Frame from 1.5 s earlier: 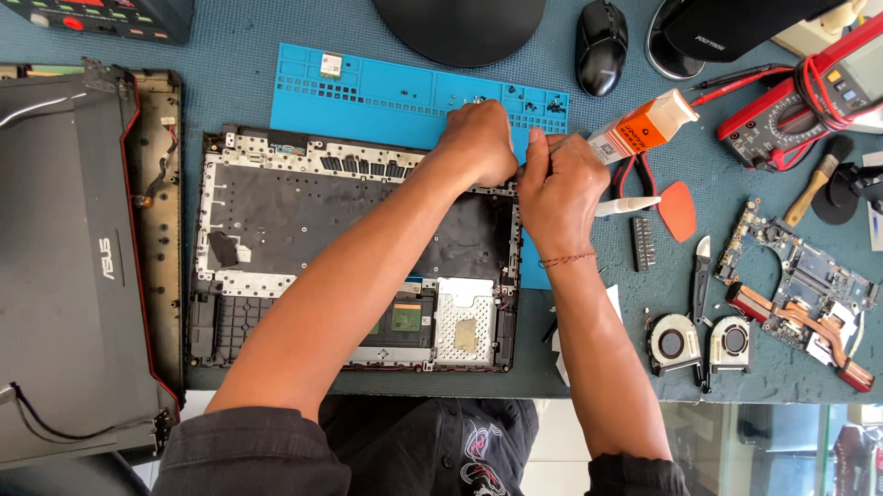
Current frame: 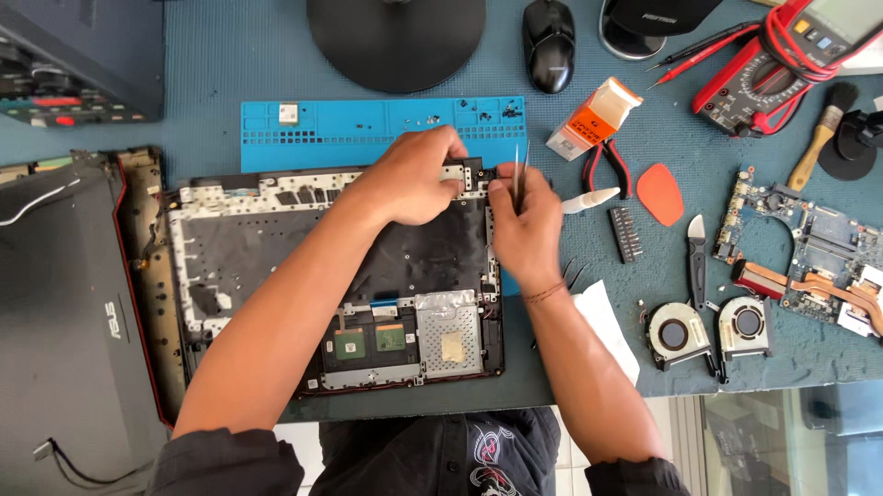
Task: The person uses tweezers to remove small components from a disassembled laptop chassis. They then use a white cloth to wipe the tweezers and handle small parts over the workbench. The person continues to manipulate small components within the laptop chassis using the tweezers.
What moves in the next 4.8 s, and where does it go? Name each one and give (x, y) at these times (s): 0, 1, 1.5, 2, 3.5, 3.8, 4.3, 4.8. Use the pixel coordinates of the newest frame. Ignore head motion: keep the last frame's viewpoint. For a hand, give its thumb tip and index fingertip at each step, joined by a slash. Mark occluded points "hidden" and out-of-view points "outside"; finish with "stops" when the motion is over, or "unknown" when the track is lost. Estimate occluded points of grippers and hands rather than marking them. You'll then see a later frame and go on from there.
black laptop chassis with metal keyboard plate: (335, 273) (331, 272) (329, 271) (325, 275) (331, 273) (330, 273) (351, 280) (363, 284)
silver metal tweezers: (520, 179) (575, 196) (575, 198) (569, 196) (568, 200) (565, 191) (550, 175) (558, 176)
left hand: (455, 187)/(454, 163) (498, 200)/(508, 160) (502, 200)/(509, 161) (501, 196)/(503, 163) (504, 184)/(509, 168) (504, 180)/(505, 168) (493, 161)/(495, 168) (491, 156)/(499, 161)
right hand: (501, 187)/(500, 174) (526, 191)/(537, 178) (524, 191)/(538, 177) (524, 188)/(536, 176) (524, 186)/(537, 179) (517, 183)/(533, 177) (518, 188)/(519, 171) (523, 191)/(520, 163)

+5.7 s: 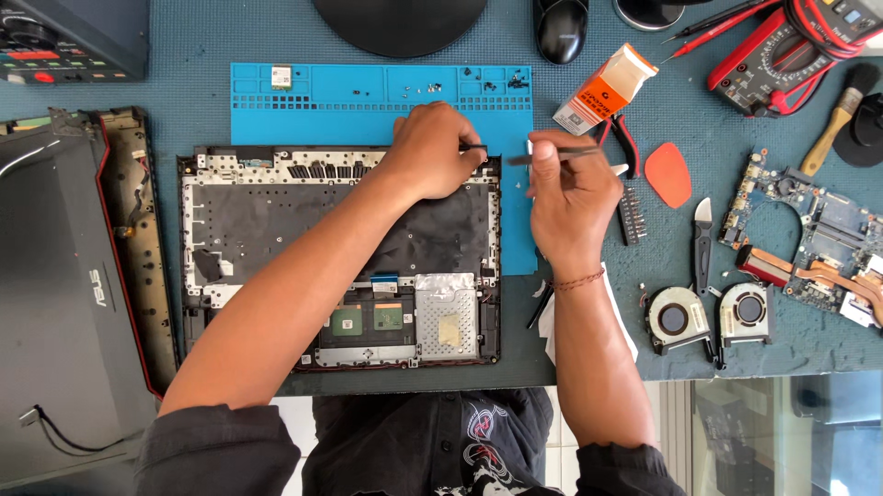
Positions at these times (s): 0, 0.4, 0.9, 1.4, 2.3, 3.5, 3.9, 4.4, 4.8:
silver metal tweezers: (555, 154) (522, 155) (504, 151) (502, 147) (503, 136) (530, 232) stops
left hand: (478, 153)/(480, 148) (476, 159)/(479, 147) (477, 159)/(476, 151) (479, 155)/(476, 154) (473, 153)/(471, 160) (483, 162)/(477, 157) (479, 154)/(481, 156) (486, 163)/(481, 151) (489, 167)/(476, 150)
right hand: (548, 138)/(532, 141) (508, 138)/(505, 156) (491, 138)/(492, 157) (487, 138)/(499, 168) (494, 118)/(508, 146) (501, 190)/(495, 159) (494, 209)/(486, 170) (563, 201)/(573, 212) (593, 248)/(593, 238)

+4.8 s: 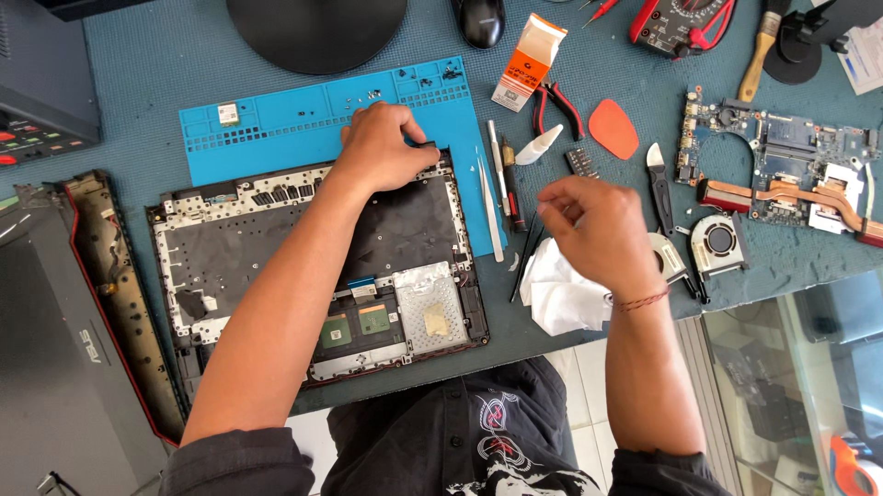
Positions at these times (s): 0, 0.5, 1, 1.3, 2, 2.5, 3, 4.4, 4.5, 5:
silver metal tweezers: (490, 209) (487, 197) (553, 225) (626, 264) (576, 241) (570, 239) (572, 242) (578, 248) (574, 249) (579, 244)
left hand: (436, 157)/(421, 144) (434, 158)/(421, 130) (530, 278)/(522, 254) (529, 277)/(524, 273) (513, 272)/(508, 268) (504, 270)/(501, 271) (508, 266)/(508, 269) (499, 251)/(498, 249) (500, 252)/(502, 249) (504, 252)/(506, 252)
right hand: (546, 211)/(544, 201) (489, 215)/(500, 214) (555, 239)/(558, 203) (605, 274)/(613, 247) (546, 244)/(551, 238) (547, 243)/(546, 237) (543, 249)/(546, 243) (550, 254)/(550, 241) (538, 257)/(541, 246) (552, 242)/(551, 234)

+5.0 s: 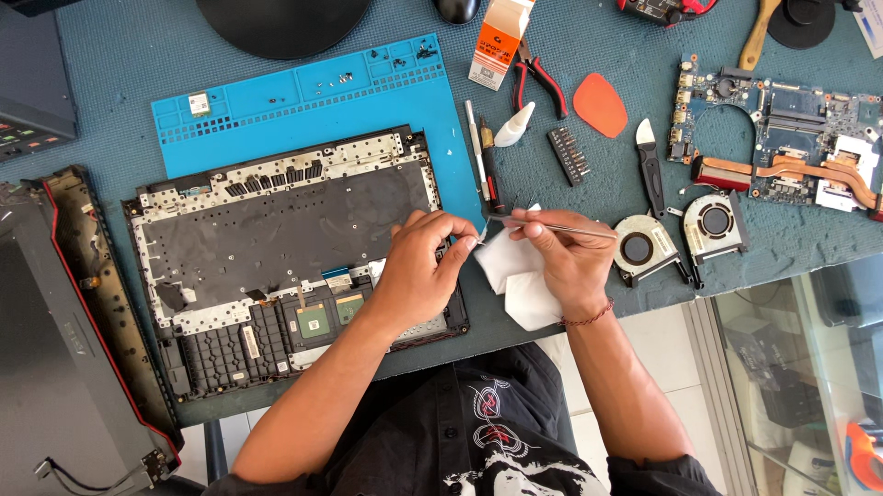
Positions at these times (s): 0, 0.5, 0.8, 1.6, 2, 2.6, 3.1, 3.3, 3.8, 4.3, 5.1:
silver metal tweezers: (555, 227) (549, 250) (536, 251) (546, 221) (528, 203) (520, 202) (514, 206) (514, 206) (523, 208) (528, 209) (532, 268)
small white scrap of tissue: (481, 233) (469, 225) (461, 226) (465, 209) (452, 233) (459, 238) (459, 241) (454, 245) (465, 248) (470, 248) (464, 242)
left hand: (473, 237)/(477, 238) (458, 220)/(465, 218) (450, 214)/(456, 213) (425, 210)/(434, 204) (434, 236)/(461, 203) (446, 241)/(450, 242) (445, 243)/(453, 236) (448, 246)/(461, 226) (453, 245)/(457, 238) (461, 261)/(461, 239) (459, 252)/(460, 224)
right hand: (526, 226)/(527, 217) (517, 252)/(523, 236) (508, 258)/(516, 238) (519, 219)/(520, 211) (517, 204)/(506, 206) (515, 197)/(506, 204) (507, 200)/(499, 209) (506, 201)/(498, 209) (517, 202)/(509, 210) (532, 201)/(521, 207) (499, 269)/(503, 259)

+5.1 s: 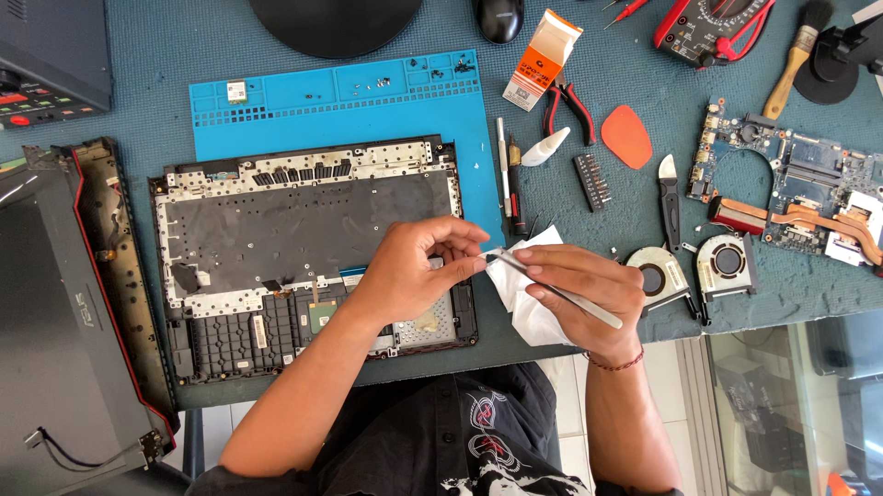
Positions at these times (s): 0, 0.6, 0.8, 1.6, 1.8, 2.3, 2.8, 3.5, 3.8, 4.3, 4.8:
silver metal tweezers: (559, 289) (561, 281) (567, 269) (568, 247) (586, 236) (494, 181) (492, 187) (489, 266) (517, 241) (493, 169) (496, 174)
small white scrap of tissue: (491, 256) (490, 256) (490, 252) (493, 250) (478, 236) (441, 194) (422, 191) (449, 219) (455, 222) (431, 189) (444, 195)
left hand: (483, 266)/(487, 238) (485, 269)/(486, 242) (485, 268)/(486, 242) (488, 250)/(494, 243) (468, 234)/(475, 231) (427, 192)/(428, 180) (411, 185)/(419, 179) (444, 216)/(445, 208) (447, 216)/(452, 211) (426, 191)/(426, 179) (430, 191)/(431, 181)
right hand: (525, 287)/(531, 277) (531, 274)/(536, 271) (542, 259)/(537, 255) (553, 243)/(544, 240) (576, 225)/(558, 225) (447, 205)/(448, 186) (456, 211)/(457, 209) (482, 274)/(494, 281) (512, 256)/(519, 255) (463, 195)/(464, 208) (457, 200)/(459, 200)

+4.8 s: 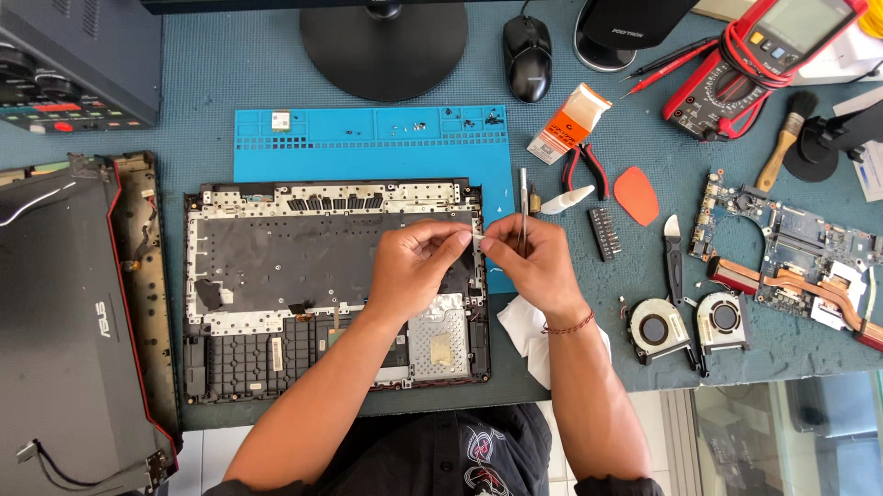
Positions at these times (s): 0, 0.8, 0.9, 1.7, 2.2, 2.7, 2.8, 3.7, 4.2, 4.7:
silver metal tweezers: (524, 220) (520, 258) (521, 258) (516, 272) (518, 272) (546, 263) (538, 263) (518, 285) (527, 280) (527, 280)
small white scrap of tissue: (477, 237) (483, 275) (482, 276) (478, 274) (478, 281) (471, 271) (471, 273) (471, 269) (472, 275) (479, 278)
left hand: (469, 233)/(469, 223) (474, 276)/(475, 268) (471, 276)/(472, 270) (470, 273)/(472, 269) (476, 285)/(477, 277) (467, 273)/(467, 269) (464, 275)/(466, 268) (462, 271)/(465, 266) (467, 283)/(479, 257) (471, 277)/(473, 275)
right hand: (486, 241)/(487, 242) (490, 281)/(488, 280) (489, 283)/(489, 282) (485, 280)/(482, 283) (481, 285)/(481, 287) (506, 267)/(504, 268) (514, 267)/(516, 261) (476, 265)/(472, 268) (484, 278)/(486, 284) (483, 277)/(486, 280)

